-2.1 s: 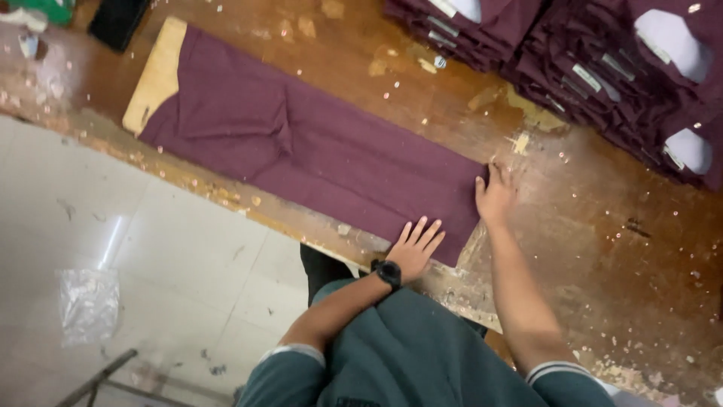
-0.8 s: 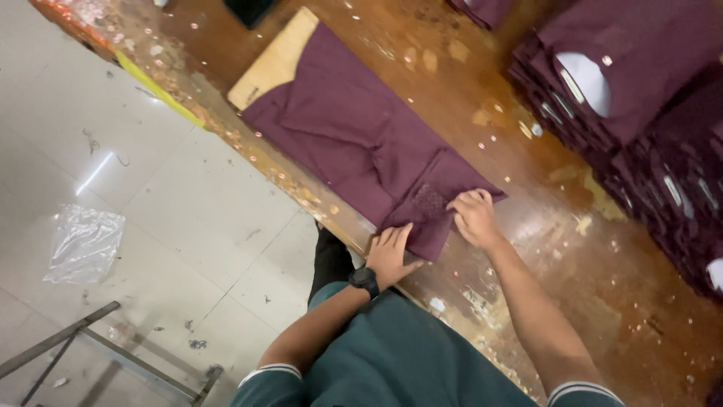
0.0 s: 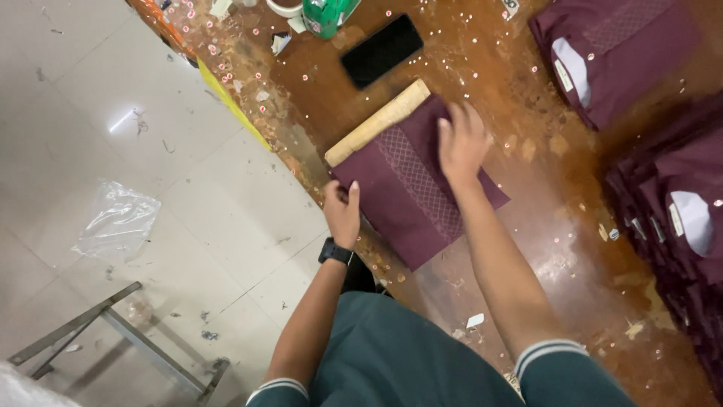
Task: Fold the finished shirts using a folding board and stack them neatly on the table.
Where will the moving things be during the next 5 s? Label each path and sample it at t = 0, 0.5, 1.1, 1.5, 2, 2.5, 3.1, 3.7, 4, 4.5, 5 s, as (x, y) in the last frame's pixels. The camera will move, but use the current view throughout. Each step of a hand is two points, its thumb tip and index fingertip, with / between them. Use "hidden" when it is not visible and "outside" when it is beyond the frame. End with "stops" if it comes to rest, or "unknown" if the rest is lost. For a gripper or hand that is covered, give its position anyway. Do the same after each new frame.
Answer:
maroon shirt: (416, 181) (426, 173) (422, 192) (418, 189) (424, 195) (422, 185) (418, 180) (411, 196) (449, 255) (555, 354) outside
wooden folding board: (378, 122) (434, 171) (433, 280) (427, 276) (427, 274) (442, 298) (563, 309) (575, 304) stops
left hand: (354, 184)/(346, 190) (370, 225)/(361, 219) (380, 270)/(374, 255) (382, 258)/(370, 243) (373, 212)/(367, 205) (377, 215)/(370, 208) (381, 228)/(373, 227) (383, 236)/(373, 235) (427, 267)/(419, 260) (607, 352)/(615, 337) outside
right hand: (436, 124)/(445, 108) (499, 170)/(509, 154) (496, 255)/(498, 244) (486, 245)/(493, 235) (446, 286)/(439, 285) (468, 355)/(463, 352) (527, 358)/(538, 353) (467, 218)/(472, 213) (510, 303)/(510, 286) outside outside

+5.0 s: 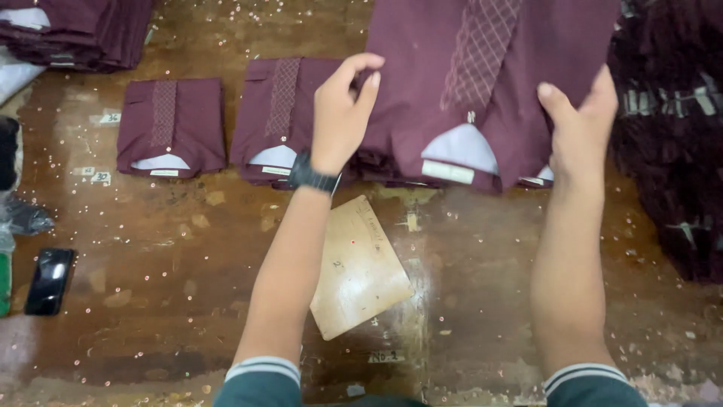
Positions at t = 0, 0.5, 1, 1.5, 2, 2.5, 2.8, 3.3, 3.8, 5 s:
maroon shirt: (480, 79) (440, 82) (444, 68) (444, 68) hidden hidden hidden hidden hidden hidden
left hand: (369, 81)/(380, 65) (375, 100)/(375, 80) (349, 251)/(338, 232) (331, 381)/(345, 364) outside outside outside outside outside outside
right hand: (540, 89)/(567, 49) (492, 101)/(507, 64) (469, 219)/(479, 207) (353, 368)/(362, 356) outside outside outside outside outside outside

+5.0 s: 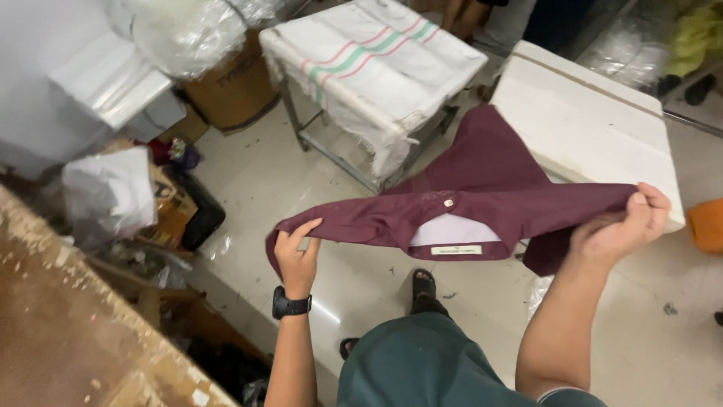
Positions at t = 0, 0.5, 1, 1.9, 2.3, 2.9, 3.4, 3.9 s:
maroon shirt: (469, 198) (356, 264) (275, 209) outside outside outside outside outside
left hand: (315, 230)/(317, 220) (199, 349)/(206, 342) (208, 368)/(214, 371) outside outside outside outside outside
right hand: (633, 200)/(639, 193) (439, 175)/(433, 155) (238, 115)/(227, 104) outside outside outside outside outside

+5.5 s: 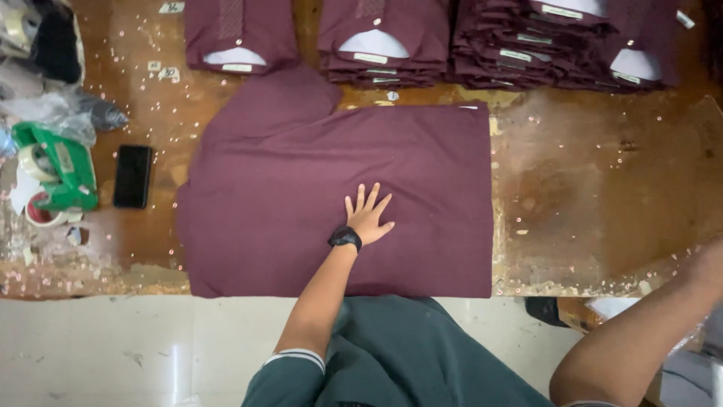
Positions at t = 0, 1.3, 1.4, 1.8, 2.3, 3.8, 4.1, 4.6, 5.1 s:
wooden folding board: hidden (240, 214) (238, 210) (233, 215) (227, 215) (201, 205) stops
maroon shirt: (339, 198) (339, 198) (339, 198) (339, 198) (339, 198) (352, 215) (362, 183) (353, 187) (362, 178)
left hand: (392, 221)/(389, 194) (182, 271)/(181, 266) (167, 273)/(164, 264) (165, 261)/(158, 253) (159, 269)/(148, 261) (172, 282)/(169, 263) (209, 205)/(205, 195) (290, 243)/(285, 221) (295, 235)/(291, 216)
right hand: (719, 203)/(707, 197) (289, 190)/(304, 175) (289, 192)/(303, 176) (268, 207)/(278, 187) (355, 248)/(363, 234) (503, 299)/(503, 298) (481, 247)/(487, 242) (381, 244)/(385, 227) (384, 249)/(385, 227)

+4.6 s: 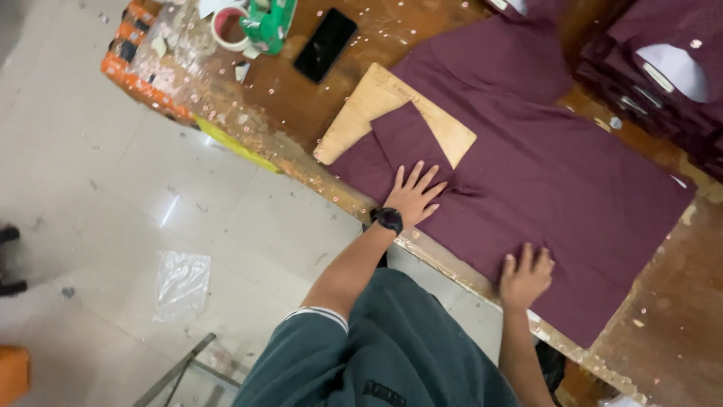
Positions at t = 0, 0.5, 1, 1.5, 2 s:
maroon shirt: (514, 187) (526, 183) (536, 185) (524, 171) (524, 181)
left hand: (436, 205)/(446, 184) (444, 201)/(450, 181) (468, 225)/(471, 201) (474, 243)/(479, 221) (480, 245)/(483, 226)
right hand: (511, 256)/(529, 245) (515, 263)/(531, 246) (520, 271)/(534, 249) (490, 254)/(493, 230) (591, 276)/(610, 263)

